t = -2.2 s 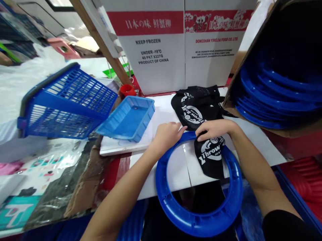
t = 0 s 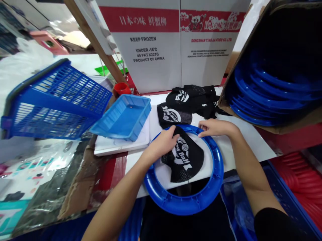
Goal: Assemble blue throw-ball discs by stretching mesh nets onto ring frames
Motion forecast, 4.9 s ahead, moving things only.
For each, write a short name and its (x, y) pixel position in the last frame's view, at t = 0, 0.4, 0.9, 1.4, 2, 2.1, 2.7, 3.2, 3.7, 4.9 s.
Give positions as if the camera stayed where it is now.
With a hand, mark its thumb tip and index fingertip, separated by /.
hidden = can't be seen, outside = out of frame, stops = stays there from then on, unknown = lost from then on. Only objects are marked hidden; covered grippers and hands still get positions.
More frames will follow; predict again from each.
black Throw Ball mesh net: (182, 155) (182, 171) (189, 159) (193, 143) (195, 163) (189, 161) (189, 166) (186, 163) (186, 163) (186, 158)
left hand: (178, 135)/(177, 135) (185, 164)/(191, 158) (191, 136)/(198, 136) (181, 123)/(193, 121) (184, 166)/(184, 165) (181, 158)/(178, 158) (184, 159)/(180, 158) (170, 147)/(167, 145) (181, 148)/(183, 146) (181, 163)/(176, 159)
right hand: (198, 137)/(201, 132) (195, 133)/(196, 131) (190, 129)/(187, 126) (196, 145)/(188, 141) (198, 145)/(204, 145) (193, 146)/(196, 145) (198, 149)/(198, 152) (191, 142)/(188, 141) (189, 142)/(192, 146) (192, 138)/(192, 138)

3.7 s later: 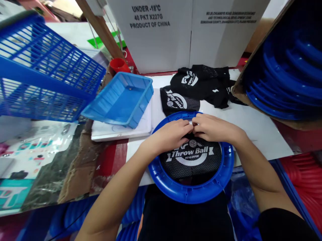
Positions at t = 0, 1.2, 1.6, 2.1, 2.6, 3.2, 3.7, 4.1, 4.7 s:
black Throw Ball mesh net: (191, 155) (191, 149) (190, 151) (190, 152) (189, 150) (188, 147) stops
left hand: (187, 138)/(188, 136) (186, 154)/(180, 150) (189, 144)/(181, 141) (184, 126)/(183, 125) (182, 123)/(184, 124) (183, 119)/(189, 118) (184, 119)/(190, 118) (184, 118)/(190, 117) (182, 117)/(188, 115)
right hand: (195, 132)/(198, 137) (199, 127)/(199, 128) (198, 128)/(197, 127) (195, 124)/(192, 126) (196, 122)/(195, 127) (195, 119)/(190, 121) (196, 117)/(190, 118) (197, 117)/(189, 117) (199, 118)/(191, 119)

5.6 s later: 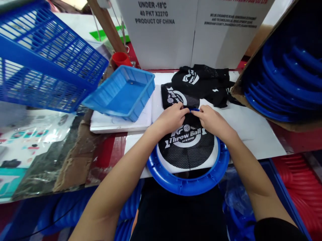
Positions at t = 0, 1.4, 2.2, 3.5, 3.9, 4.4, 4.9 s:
blue plastic ring frame: (188, 151) (189, 152) (190, 151) (188, 147) (187, 151) (200, 177) (197, 175)
black Throw Ball mesh net: (187, 140) (188, 148) (190, 149) (187, 147) (187, 148) (194, 167) (191, 162)
left hand: (183, 114)/(188, 113) (186, 174)/(191, 174) (185, 184)/(188, 186) (180, 186)/(185, 187) (178, 166)/(180, 161) (184, 162)/(185, 159) (191, 137)/(188, 135)
right hand: (200, 115)/(191, 114) (202, 175)/(195, 180) (200, 189)/(190, 187) (195, 186)/(188, 189) (197, 186)/(189, 188) (199, 142)/(195, 143) (193, 129)/(190, 133)

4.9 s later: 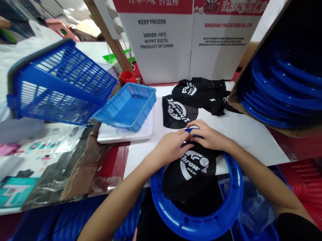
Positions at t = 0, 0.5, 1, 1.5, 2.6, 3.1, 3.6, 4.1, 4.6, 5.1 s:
blue plastic ring frame: (197, 183) (195, 182) (194, 182) (194, 183) (193, 181) (197, 169) (194, 173) (195, 179) (205, 176) (202, 167)
black Throw Ball mesh net: (191, 170) (189, 165) (190, 165) (189, 165) (188, 165) (196, 161) (193, 168) (194, 175) (203, 173) (198, 165)
left hand: (191, 145)/(188, 143) (185, 136)/(185, 137) (183, 134)/(185, 138) (183, 133)/(184, 136) (183, 134)/(185, 136) (177, 136)/(179, 135) (163, 177)/(161, 187) (195, 143)/(194, 139) (196, 142)/(195, 140) (195, 137)/(196, 135)
right hand: (192, 137)/(189, 141) (189, 135)/(185, 134) (189, 133)/(187, 135) (189, 132)/(187, 133) (192, 133)/(186, 136) (226, 171)/(222, 164) (215, 145)/(212, 147) (201, 142)/(201, 141) (198, 143)/(201, 144) (194, 139)/(200, 140)

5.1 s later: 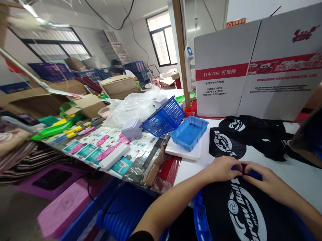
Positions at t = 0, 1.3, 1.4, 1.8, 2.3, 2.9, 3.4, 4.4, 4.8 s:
blue plastic ring frame: (249, 216) (238, 231) (238, 230) (243, 213) stops
black Throw Ball mesh net: (244, 210) (239, 220) (240, 217) (244, 204) stops
left hand: (241, 174)/(242, 173) (234, 167)/(236, 170) (235, 166)/(237, 169) (231, 173)/(230, 166) (225, 174)/(221, 172) (224, 161)/(223, 163) (224, 158)/(223, 162) stops
right hand: (241, 175)/(247, 180) (243, 170)/(244, 172) (243, 169)/(245, 172) (253, 169)/(246, 167) (245, 172)/(246, 170) (247, 164)/(247, 165) (247, 161)/(247, 165) (248, 164)/(249, 169) (249, 165)/(249, 169)

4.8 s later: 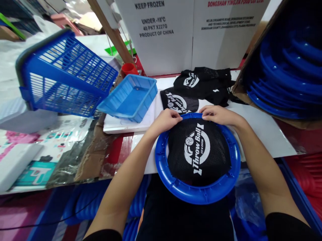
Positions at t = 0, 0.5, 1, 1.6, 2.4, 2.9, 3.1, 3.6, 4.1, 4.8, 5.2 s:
left hand: (182, 119)/(180, 122) (181, 120)/(180, 123) (176, 126)/(175, 127) (175, 121)/(175, 125) (174, 122)/(176, 125) (175, 122)/(176, 125) (174, 123)/(175, 126) (187, 118)/(188, 120) stops
right hand: (202, 118)/(202, 122) (202, 118)/(202, 122) (200, 113)/(198, 116) (196, 117)/(198, 120) (197, 116)/(199, 119) (197, 116)/(199, 119) stops

